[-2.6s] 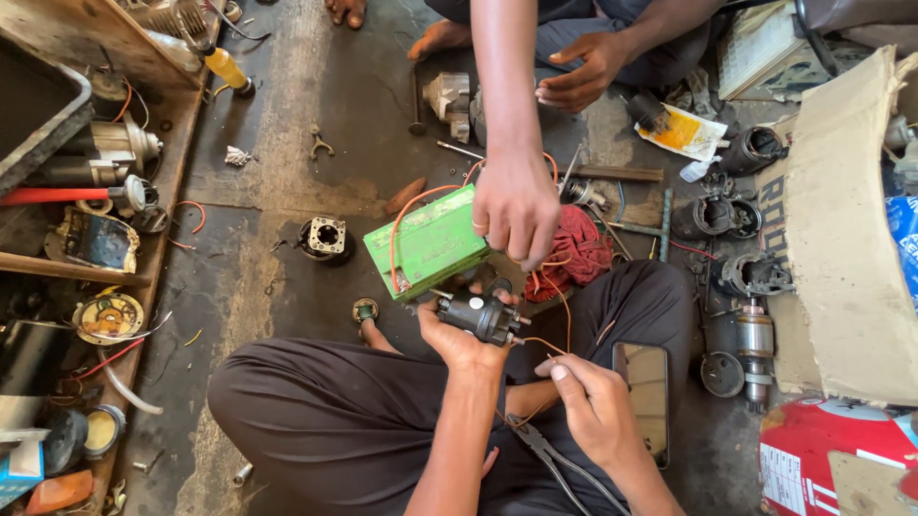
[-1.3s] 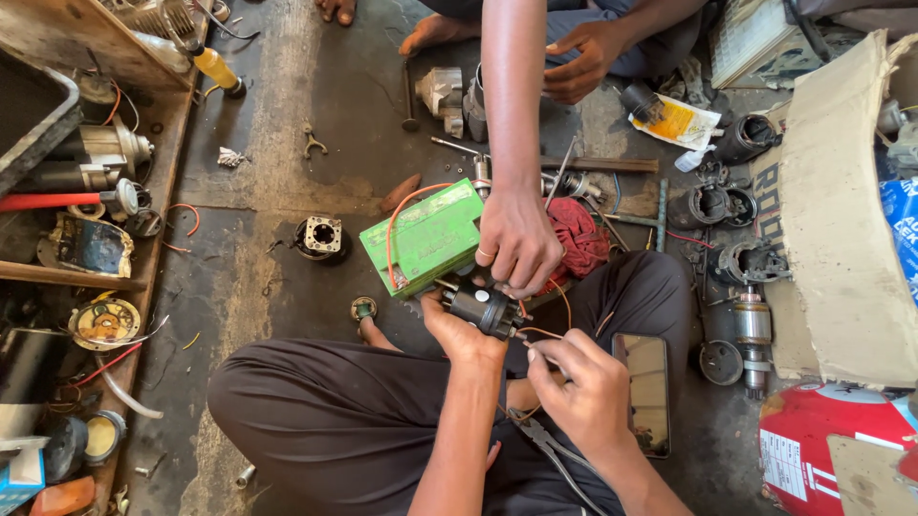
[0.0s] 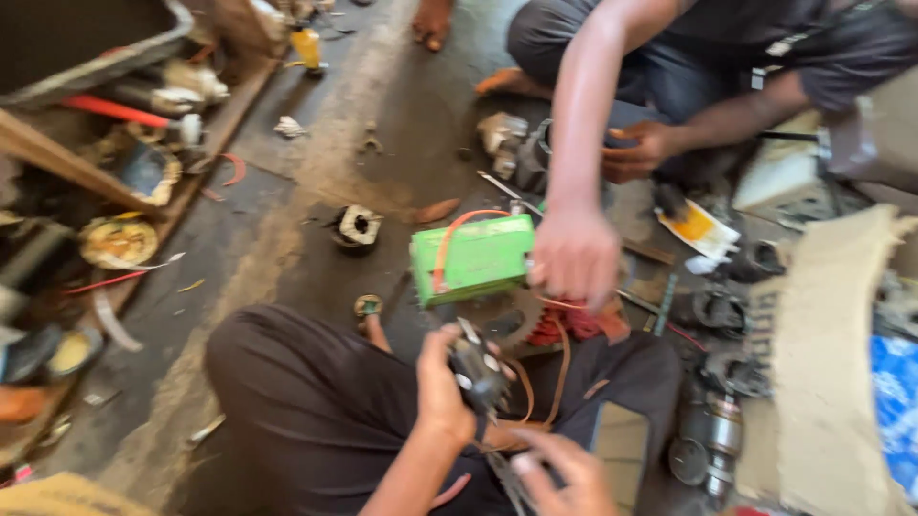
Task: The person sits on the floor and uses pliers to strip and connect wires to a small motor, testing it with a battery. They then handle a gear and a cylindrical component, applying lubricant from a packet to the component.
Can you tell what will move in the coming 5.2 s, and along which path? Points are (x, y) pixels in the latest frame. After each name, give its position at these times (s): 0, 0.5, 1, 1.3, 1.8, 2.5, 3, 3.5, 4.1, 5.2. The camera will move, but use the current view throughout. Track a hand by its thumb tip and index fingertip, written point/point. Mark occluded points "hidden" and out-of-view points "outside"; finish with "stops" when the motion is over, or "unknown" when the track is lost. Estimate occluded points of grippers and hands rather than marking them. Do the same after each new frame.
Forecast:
black cylindrical solenoid: (478, 373) (611, 458) (635, 481) (644, 456) (603, 429) (628, 394) (626, 287) (583, 274) stops
long red-orange wire: (473, 215) (473, 215) (473, 215) (473, 215) (473, 215) (473, 215) (473, 215) (473, 215) (473, 215) (476, 156)
small metal plunger: hidden hidden hidden (449, 393) (534, 431) (545, 380) (552, 345) stops
left hand: (453, 331)/(473, 333) (636, 474)/(638, 450) (471, 349)/(477, 353) (473, 385)/(479, 387) (527, 386)/(561, 395) (597, 431)/(585, 367) (420, 401)/(405, 365) (417, 395)/(403, 380) (449, 350)/(439, 338) (437, 267)/(447, 230)
right hand: (522, 463)/(521, 433) (558, 475)/(575, 420) (588, 498)/(621, 452) (586, 466)/(640, 429) (591, 464)/(603, 401) (620, 413)/(598, 375) (604, 269)/(606, 262) (566, 286)/(582, 256) (599, 466)/(646, 431) (577, 464)/(665, 443)

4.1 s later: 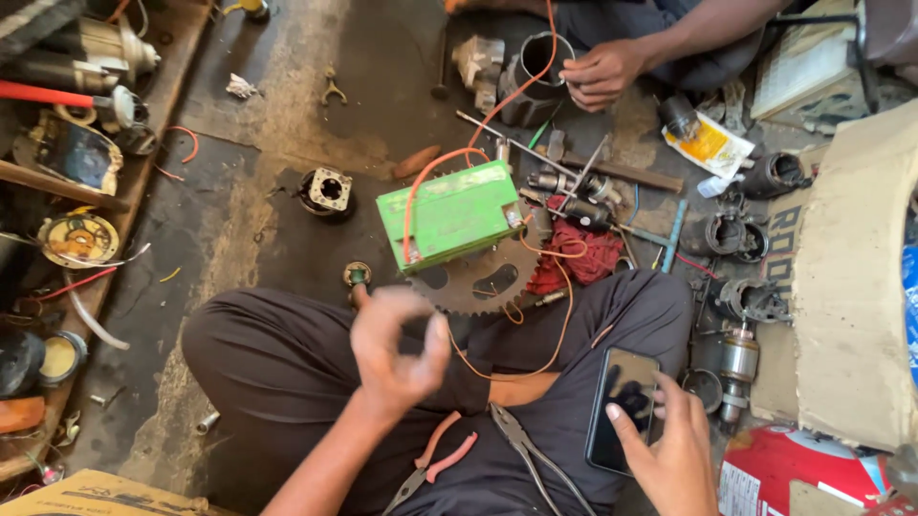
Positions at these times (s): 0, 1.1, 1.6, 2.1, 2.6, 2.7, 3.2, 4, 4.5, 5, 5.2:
green battery: (450, 215) (451, 215) (447, 214) (449, 213) (462, 217) (462, 217) (462, 216) (422, 215) (129, 227) (182, 245) (203, 259)
thin pale orange wire: (567, 318) (567, 318) (567, 318) (567, 318) (567, 318) (567, 318) (567, 318) (638, 316) (447, 152) (287, 104) (333, 141)
long red-orange wire: (483, 123) (450, 106) (451, 115) (453, 109) (451, 116) (449, 116) (446, 113) (455, 109) (247, 102) (294, 131) (303, 151)
black smartphone: (624, 410) (624, 401) (623, 410) (624, 404) (688, 434) (678, 433) hidden hidden hidden hidden hidden
left hand: (440, 317)/(427, 306) (418, 229)/(426, 184) (400, 223)/(421, 177) (418, 240)/(424, 171) (450, 280)/(418, 158) (453, 277)/(423, 166) (453, 276)/(425, 177) (431, 265)/(379, 209) (169, 251)/(91, 255) (218, 251)/(150, 263) (243, 267)/(178, 275)
right hand: (611, 408)/(658, 369) (590, 405)/(679, 378) (640, 426)/(680, 381) (601, 422)/(675, 383) (661, 409)/(742, 388) (656, 403)/(728, 384) (650, 403)/(692, 387) (656, 272)/(675, 273) (710, 189)/(738, 194) (379, 112)/(364, 67) (401, 154)/(384, 91)

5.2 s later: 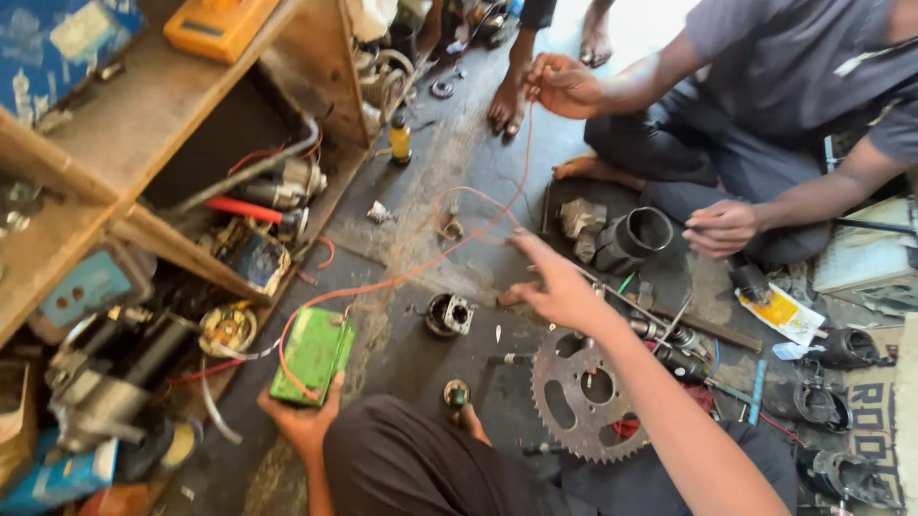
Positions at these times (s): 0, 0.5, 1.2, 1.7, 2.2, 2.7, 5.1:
long red-orange wire: (416, 269) (395, 271) stops
pink-handled pliers: outside outside outside outside (767, 438) (756, 422) (756, 422)
dark steel pliers: outside outside outside outside (796, 486) (784, 459) (784, 459)
motor armature with geared shaft: (600, 305) (600, 305) (600, 305) (600, 305) (600, 305) (600, 305) (661, 398)
left hand: (340, 368)/(277, 368) (386, 398)/(343, 378) outside outside (437, 436)/(397, 413) (337, 429)/(283, 414) (312, 437)/(271, 425)
right hand: (515, 288)/(510, 235) (748, 469)/(770, 440) outside outside/(722, 515) (738, 431)/(756, 419) (627, 341)/(630, 323) (601, 405)/(618, 371)

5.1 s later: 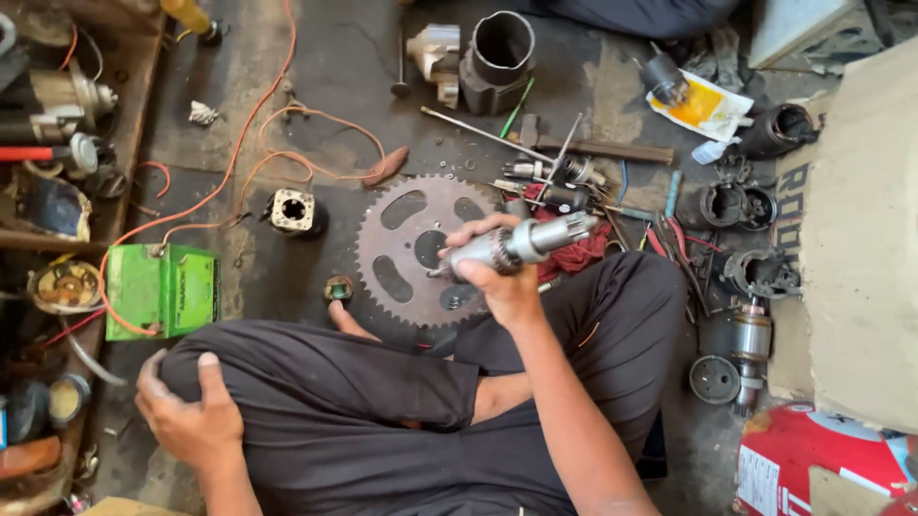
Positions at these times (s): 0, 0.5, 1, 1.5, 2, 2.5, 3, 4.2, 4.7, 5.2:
motor armature with geared shaft: (514, 247) (400, 274) (352, 271) (460, 251) (507, 269) (514, 251) (469, 279) (398, 288) (409, 283) (435, 262)
pinion drive with white ring: (556, 171) (556, 171) (556, 171) (556, 171) (556, 171) (556, 171) hidden (580, 176) (585, 180) (606, 178)
right hand: (461, 268)/(481, 228) (382, 301)/(395, 258) (358, 301)/(367, 249) (426, 271)/(451, 235) (489, 280)/(492, 239) (492, 257)/(497, 226) (467, 286)/(471, 255) (600, 179)/(608, 158) (589, 175)/(597, 174) (594, 176)/(614, 155)

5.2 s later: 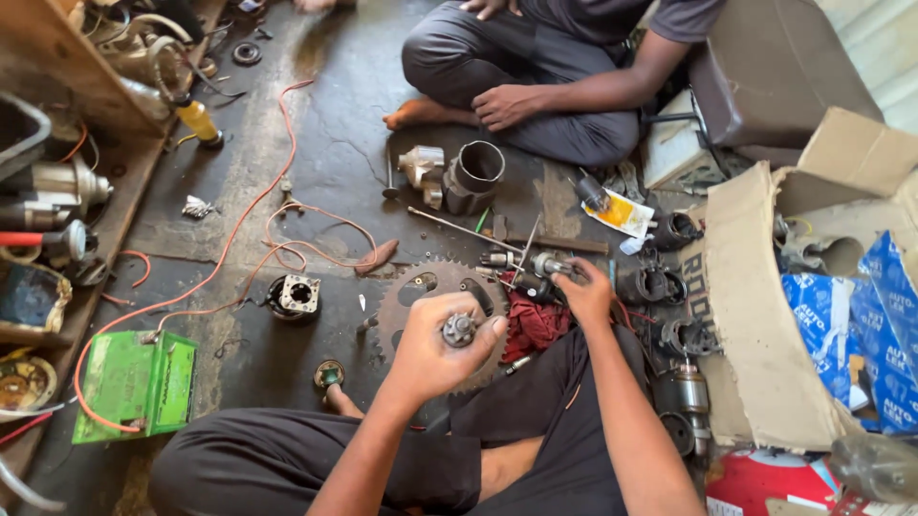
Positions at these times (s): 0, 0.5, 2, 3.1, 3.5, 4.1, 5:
motor armature with geared shaft: (459, 330) (425, 310) (419, 331) (442, 352) (480, 344) (459, 354) (432, 341)
pinion drive with white ring: (556, 267) (599, 299) (506, 327) (500, 331) (509, 332) (499, 329) (527, 410)
left hand: (501, 322)/(471, 331) (472, 299)/(447, 323) (475, 317)/(455, 337) (493, 338)/(463, 350) (521, 338)/(496, 334) (508, 344)/(473, 351) (485, 326)/(436, 339)
right hand: (550, 265)/(562, 248) (629, 310)/(629, 291) (503, 343)/(516, 313) (486, 352)/(495, 312) (491, 344)/(497, 313) (491, 350)/(497, 313) (567, 467)/(527, 413)

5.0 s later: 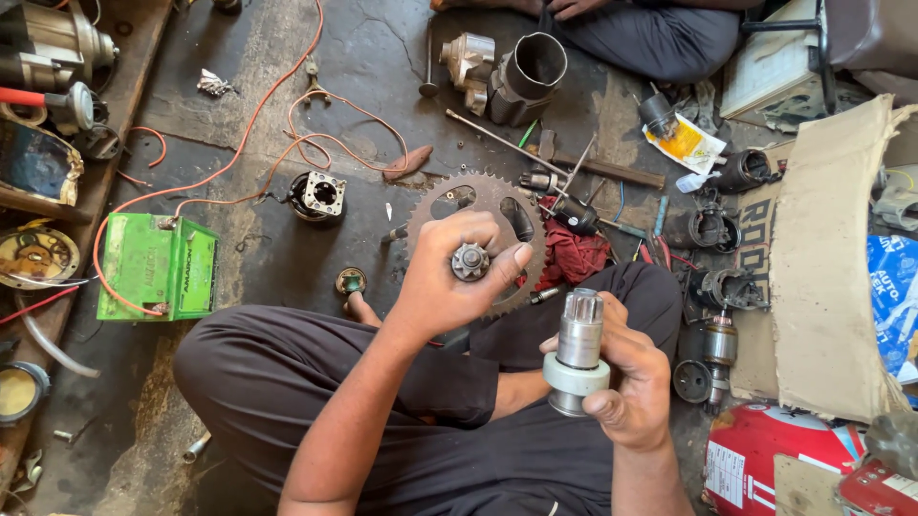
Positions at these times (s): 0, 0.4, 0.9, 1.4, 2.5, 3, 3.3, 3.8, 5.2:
motor armature with geared shaft: (469, 262) (497, 275) (513, 281) (513, 278) (514, 253) (587, 205) (603, 204) (634, 202) (634, 202)
pinion drive with white ring: (578, 354) (586, 360) (605, 394) (618, 427) (634, 418) (672, 396) (688, 398) (597, 335) (540, 335)
left hand: (526, 253)/(470, 260) (551, 271)/(504, 272) (565, 281)/(522, 279) (564, 278)/(520, 276) (542, 266)/(526, 229) (570, 218)/(584, 191) (627, 215)/(644, 177) (593, 352)/(622, 304) (528, 331)/(525, 312)
right hand: (599, 411)/(556, 347) (606, 424)/(565, 350) (607, 475)/(582, 370) (594, 502)/(604, 389) (608, 472)/(634, 378) (657, 444)/(675, 380) (677, 437)/(689, 377) (569, 330)/(581, 313) (555, 310)/(563, 326)

